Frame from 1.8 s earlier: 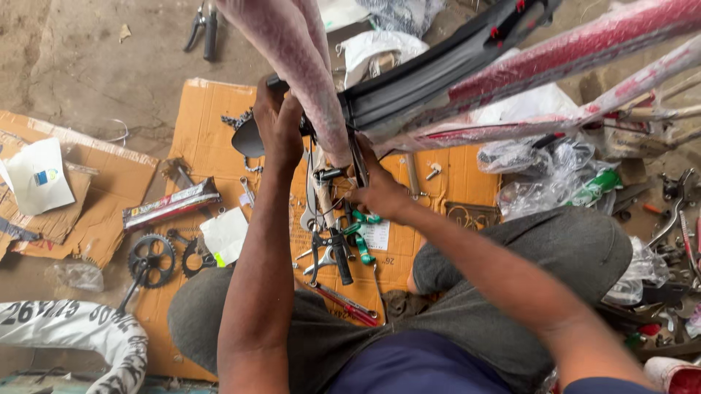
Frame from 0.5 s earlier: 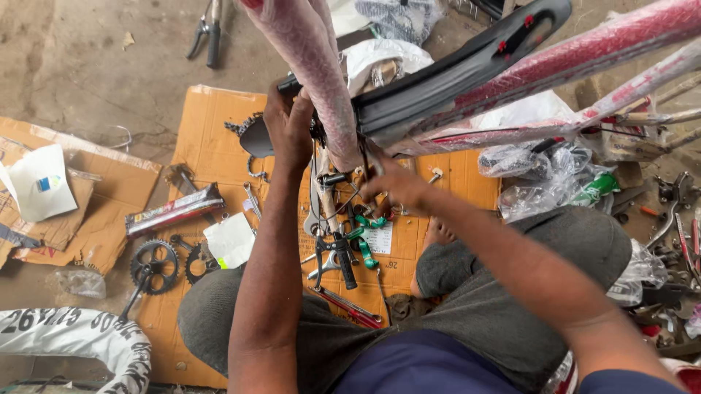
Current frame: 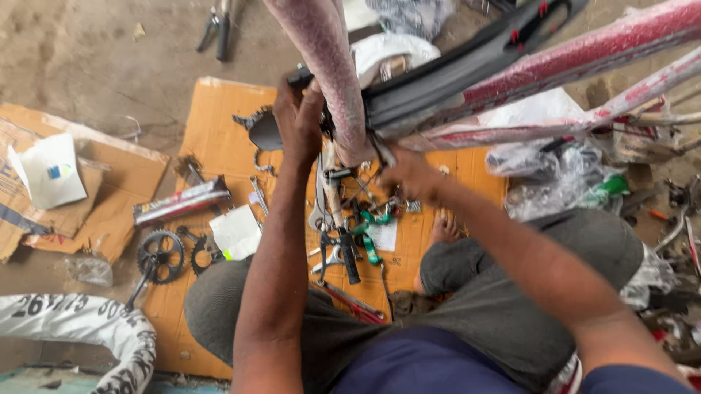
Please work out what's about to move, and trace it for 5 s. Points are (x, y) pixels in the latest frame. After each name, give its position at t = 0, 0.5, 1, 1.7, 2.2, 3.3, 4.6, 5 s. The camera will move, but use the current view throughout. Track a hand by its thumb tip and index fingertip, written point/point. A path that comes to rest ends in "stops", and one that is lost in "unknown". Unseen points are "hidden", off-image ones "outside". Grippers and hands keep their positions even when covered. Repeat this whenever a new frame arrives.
metal pliers: (380, 150) (378, 160) (380, 161) (383, 169) (381, 177) (369, 164) (382, 156) (383, 149)
right hand: (386, 184)/(385, 141) (375, 184)/(378, 145) (366, 176)/(379, 136) (380, 197)/(381, 151) (369, 193)/(366, 191) (357, 191)/(366, 157) (369, 183)/(376, 160) (379, 179)/(385, 162)

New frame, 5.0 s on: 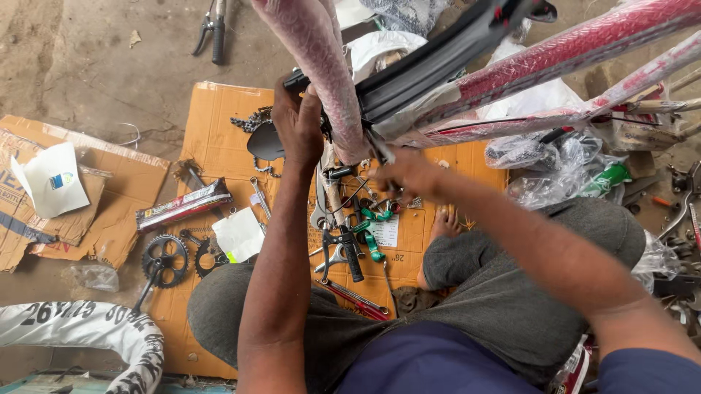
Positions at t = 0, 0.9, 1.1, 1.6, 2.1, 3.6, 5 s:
metal pliers: (380, 147) (385, 152) (377, 167) (372, 165) (378, 159) (384, 165) (374, 171)
bubble-wrapped bicycle fork with black mudguard: (337, 101) (339, 101) (342, 99) (341, 103) (345, 101) (351, 108) (345, 107)
right hand: (377, 177)/(383, 160) (386, 187)/(382, 177) (380, 199)/(370, 163) (369, 192)/(366, 149) (380, 182)/(377, 144) (387, 194)/(383, 155) (364, 197)/(374, 152)

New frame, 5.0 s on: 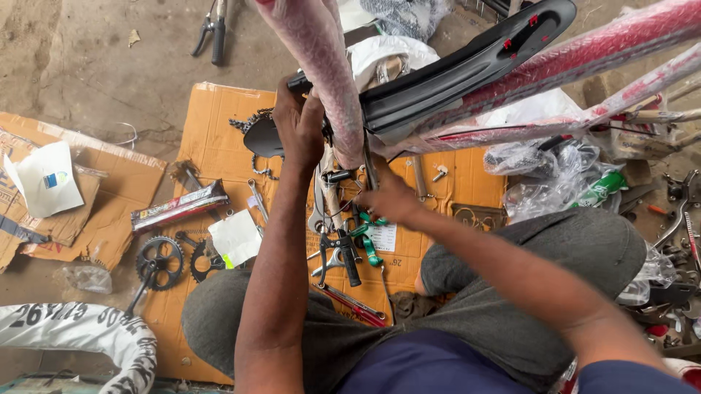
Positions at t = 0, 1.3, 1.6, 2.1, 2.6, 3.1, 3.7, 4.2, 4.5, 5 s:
metal pliers: (370, 170) (373, 147) (370, 159) (378, 160) (378, 190) (381, 196) hidden hidden hidden hidden
small silver spanner: hidden hidden hidden hidden hidden hidden hidden hidden (361, 206) (358, 127)
bubble-wrapped bicycle fork with black mudguard: (342, 104) (334, 100) (336, 99) (348, 100) hidden hidden (312, 110) (337, 102) (335, 99) (331, 101)
right hand: (359, 195)/(370, 150) (367, 184)/(370, 165) (364, 192)/(370, 150) (372, 184)/(373, 134) (376, 218)/(379, 201) (393, 218)/(390, 223) (384, 218)/(391, 212) (356, 234)/(363, 232) (364, 207)/(366, 212) (361, 145)/(359, 120)

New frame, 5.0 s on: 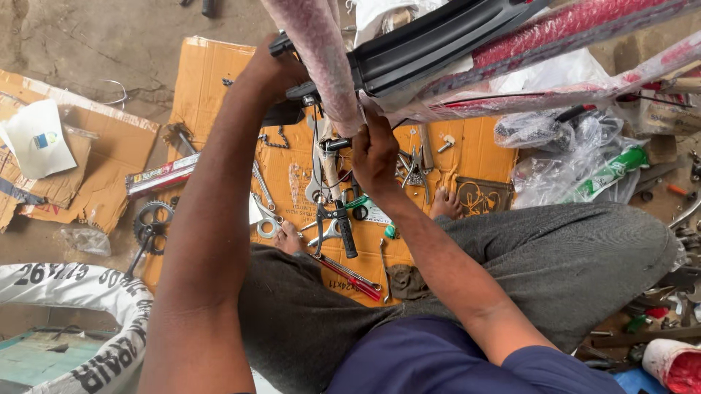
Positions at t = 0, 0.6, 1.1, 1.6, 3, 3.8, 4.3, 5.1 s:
small silver spanner: (364, 107) (374, 110) (370, 103) (367, 104) (374, 117) (367, 109) (373, 110) (370, 98)
bubble-wrapped bicycle fork with black mudguard: (334, 77) (343, 71) (337, 72) (341, 70) (341, 81) (346, 78) (349, 76) (344, 72)
left hand: (323, 71)/(315, 57) (324, 75)/(315, 57) (323, 72)/(316, 58) (318, 72)/(310, 60) (322, 79)/(320, 63) (326, 86)/(315, 75) (322, 79)/(322, 70) (326, 81)/(321, 69)
right hand: (367, 127)/(366, 100) (376, 123)/(376, 104) (368, 128)/(364, 115) (356, 124)/(361, 93) (371, 131)/(372, 115) (360, 127)/(364, 100) (370, 124)/(372, 101) (362, 127)/(367, 94)

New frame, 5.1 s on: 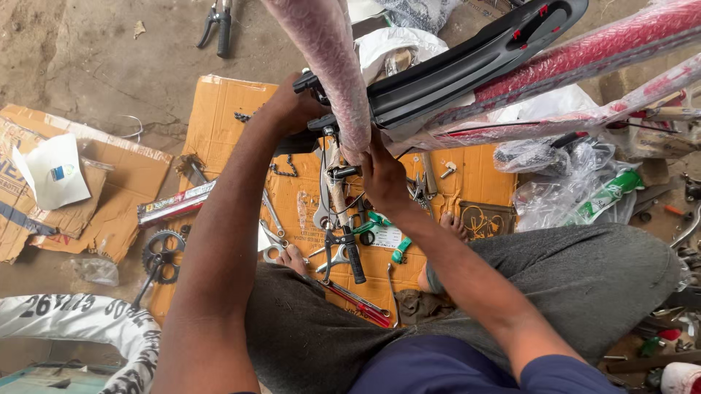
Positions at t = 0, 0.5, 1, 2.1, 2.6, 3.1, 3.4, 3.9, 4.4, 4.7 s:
small silver spanner: (373, 127) (374, 130) (377, 139) (370, 132) (375, 144) (382, 145) (376, 133) (378, 140) (383, 144) (372, 134)
right hand: (366, 153)/(370, 123) (366, 147)/(369, 120) (373, 151)/(373, 127) (365, 148)/(368, 122) (375, 157)/(374, 129) (380, 158)/(381, 139) (364, 147)/(367, 124) (376, 157)/(376, 130) (381, 158)/(382, 138) (365, 154)/(362, 129)

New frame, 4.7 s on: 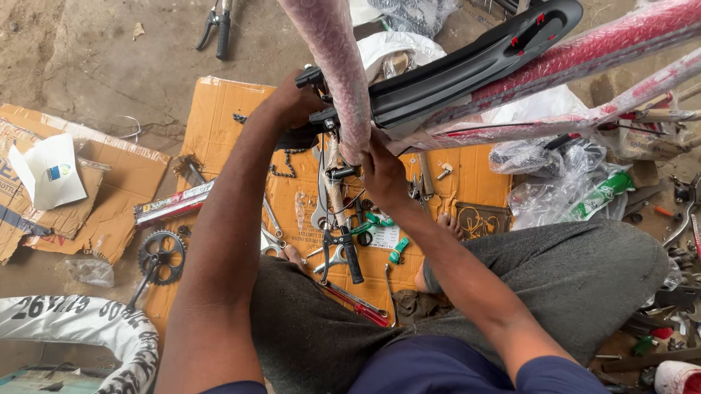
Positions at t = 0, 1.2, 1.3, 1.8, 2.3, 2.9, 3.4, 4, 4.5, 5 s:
small silver spanner: (372, 131) (376, 135) (373, 136) (374, 130) (367, 129) (376, 135) (380, 141) stops
bubble-wrapped bicycle fork with black mudguard: (350, 101) (357, 101) (355, 98) (353, 99) (342, 105) (354, 103) (352, 103) (355, 101) (373, 101) (369, 97)
left hand: (326, 107)/(324, 97) (333, 106)/(324, 94) (333, 107)/(324, 92) (329, 110)/(321, 96) (321, 106)/(319, 95) (329, 106)/(321, 98) (333, 108)/(326, 97) stops
right hand: (365, 150)/(363, 126) (364, 150)/(369, 128) (372, 147)/(374, 141) (367, 148)/(367, 123) (366, 149)/(367, 121) (375, 148)/(374, 122) (380, 157)/(380, 139) (382, 158)/(382, 138) (371, 154)/(366, 146) (365, 151)/(364, 129)

